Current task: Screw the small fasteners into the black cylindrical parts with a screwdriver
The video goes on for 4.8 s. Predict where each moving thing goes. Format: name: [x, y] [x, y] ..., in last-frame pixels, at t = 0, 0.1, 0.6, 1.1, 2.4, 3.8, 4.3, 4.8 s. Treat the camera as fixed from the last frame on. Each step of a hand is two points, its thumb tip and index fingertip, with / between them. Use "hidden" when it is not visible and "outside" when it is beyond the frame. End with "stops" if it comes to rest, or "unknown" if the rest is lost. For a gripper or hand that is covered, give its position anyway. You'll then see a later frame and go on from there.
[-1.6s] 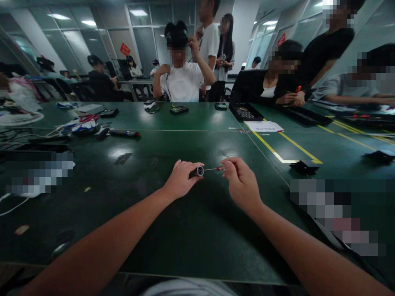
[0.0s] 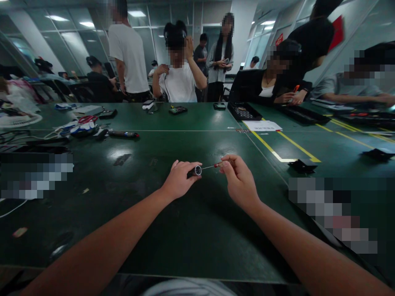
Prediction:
left hand: [200, 177]/[202, 166] [200, 177]/[204, 167] [199, 177]/[204, 166] [201, 177]/[204, 165] [199, 177]/[203, 165] [201, 178]/[204, 166] [199, 172]/[199, 164] [200, 177]/[202, 175]
right hand: [224, 162]/[220, 161] [228, 158]/[223, 160] [230, 156]/[225, 159] [230, 157]/[224, 160] [227, 160]/[220, 161] [229, 158]/[225, 161] [233, 156]/[228, 160] [233, 156]/[228, 159]

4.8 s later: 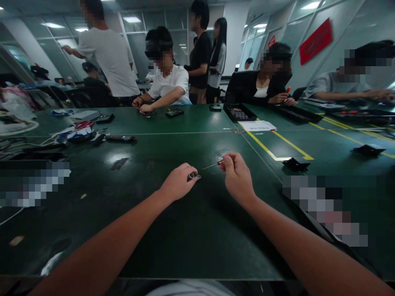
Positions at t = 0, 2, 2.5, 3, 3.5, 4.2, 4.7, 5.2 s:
black cylindrical part with silver rim: [190, 176] [64, 179] [57, 187] [59, 189] [57, 189] [54, 191] [59, 189] [43, 191]
left hand: [197, 178]/[198, 176] [63, 174]/[64, 167] [60, 183]/[60, 175] [59, 184]/[63, 174] [59, 184]/[61, 173] [57, 186]/[58, 176] [65, 185]/[68, 180] [46, 188]/[47, 184]

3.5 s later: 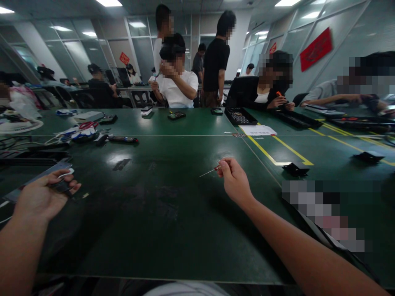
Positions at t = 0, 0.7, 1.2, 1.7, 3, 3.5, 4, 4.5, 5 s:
black cylindrical part with silver rim: [62, 187] [58, 190] [63, 188] [48, 190] [194, 172] stops
left hand: [64, 183]/[66, 172] [62, 185]/[63, 175] [69, 184]/[72, 179] [50, 187]/[52, 183] [195, 176]/[199, 169] stops

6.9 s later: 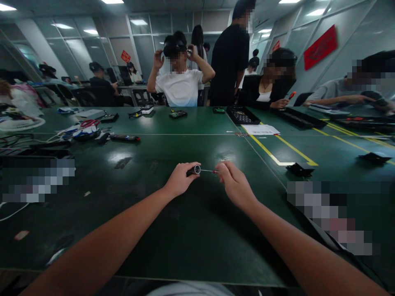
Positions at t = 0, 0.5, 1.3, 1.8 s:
small red-handled screwdriver: [214, 171] [217, 167] [223, 165] [222, 166]
black cylindrical part with silver rim: [194, 170] [197, 172] [193, 168] [194, 188]
small round metal insert: [197, 169] [200, 171] [199, 189] [199, 189]
left hand: [198, 174]/[201, 165] [200, 176]/[204, 168] [195, 173]/[199, 165] [199, 193]/[202, 188]
right hand: [221, 166]/[215, 169] [224, 161]/[221, 164] [233, 157]/[229, 161] [231, 157]/[227, 162]

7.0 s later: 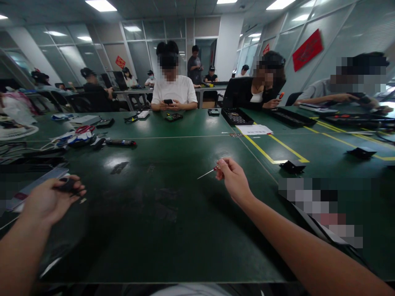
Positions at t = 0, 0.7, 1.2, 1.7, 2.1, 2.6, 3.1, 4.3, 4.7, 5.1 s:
small red-handled screwdriver: [214, 170] [214, 170] [210, 168] [211, 167] [210, 168] [204, 181] [206, 174] [210, 174] [210, 176] [209, 171]
black cylindrical part with silver rim: [68, 186] [188, 171] [191, 173] stops
left hand: [70, 184]/[74, 179] [189, 173]/[193, 174] [195, 178]/[197, 171] [196, 177]/[198, 168] [196, 176]/[197, 167] [195, 175]/[197, 167] [195, 176]/[197, 167] stops
right hand: [219, 159]/[216, 166] [218, 160]/[216, 167] [216, 163]/[214, 163] [216, 166]/[215, 164] [216, 167]/[214, 166] [204, 186]/[196, 183] [210, 173]/[204, 178] [216, 166]/[211, 170] [216, 167]/[212, 174] [211, 169]/[213, 171]

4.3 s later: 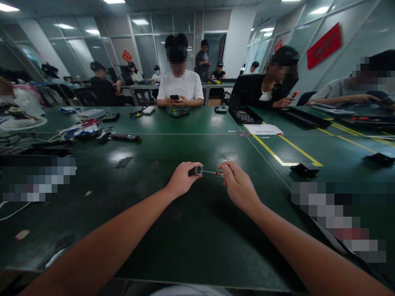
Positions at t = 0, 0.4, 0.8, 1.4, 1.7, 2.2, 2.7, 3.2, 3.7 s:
right hand: [224, 166]/[218, 169] [223, 166]/[219, 173] [218, 168]/[220, 170] [224, 162]/[220, 166] [235, 155]/[230, 165] [230, 159]/[225, 163] [229, 159]/[224, 164] [220, 169]/[214, 171] [225, 164]/[220, 169]

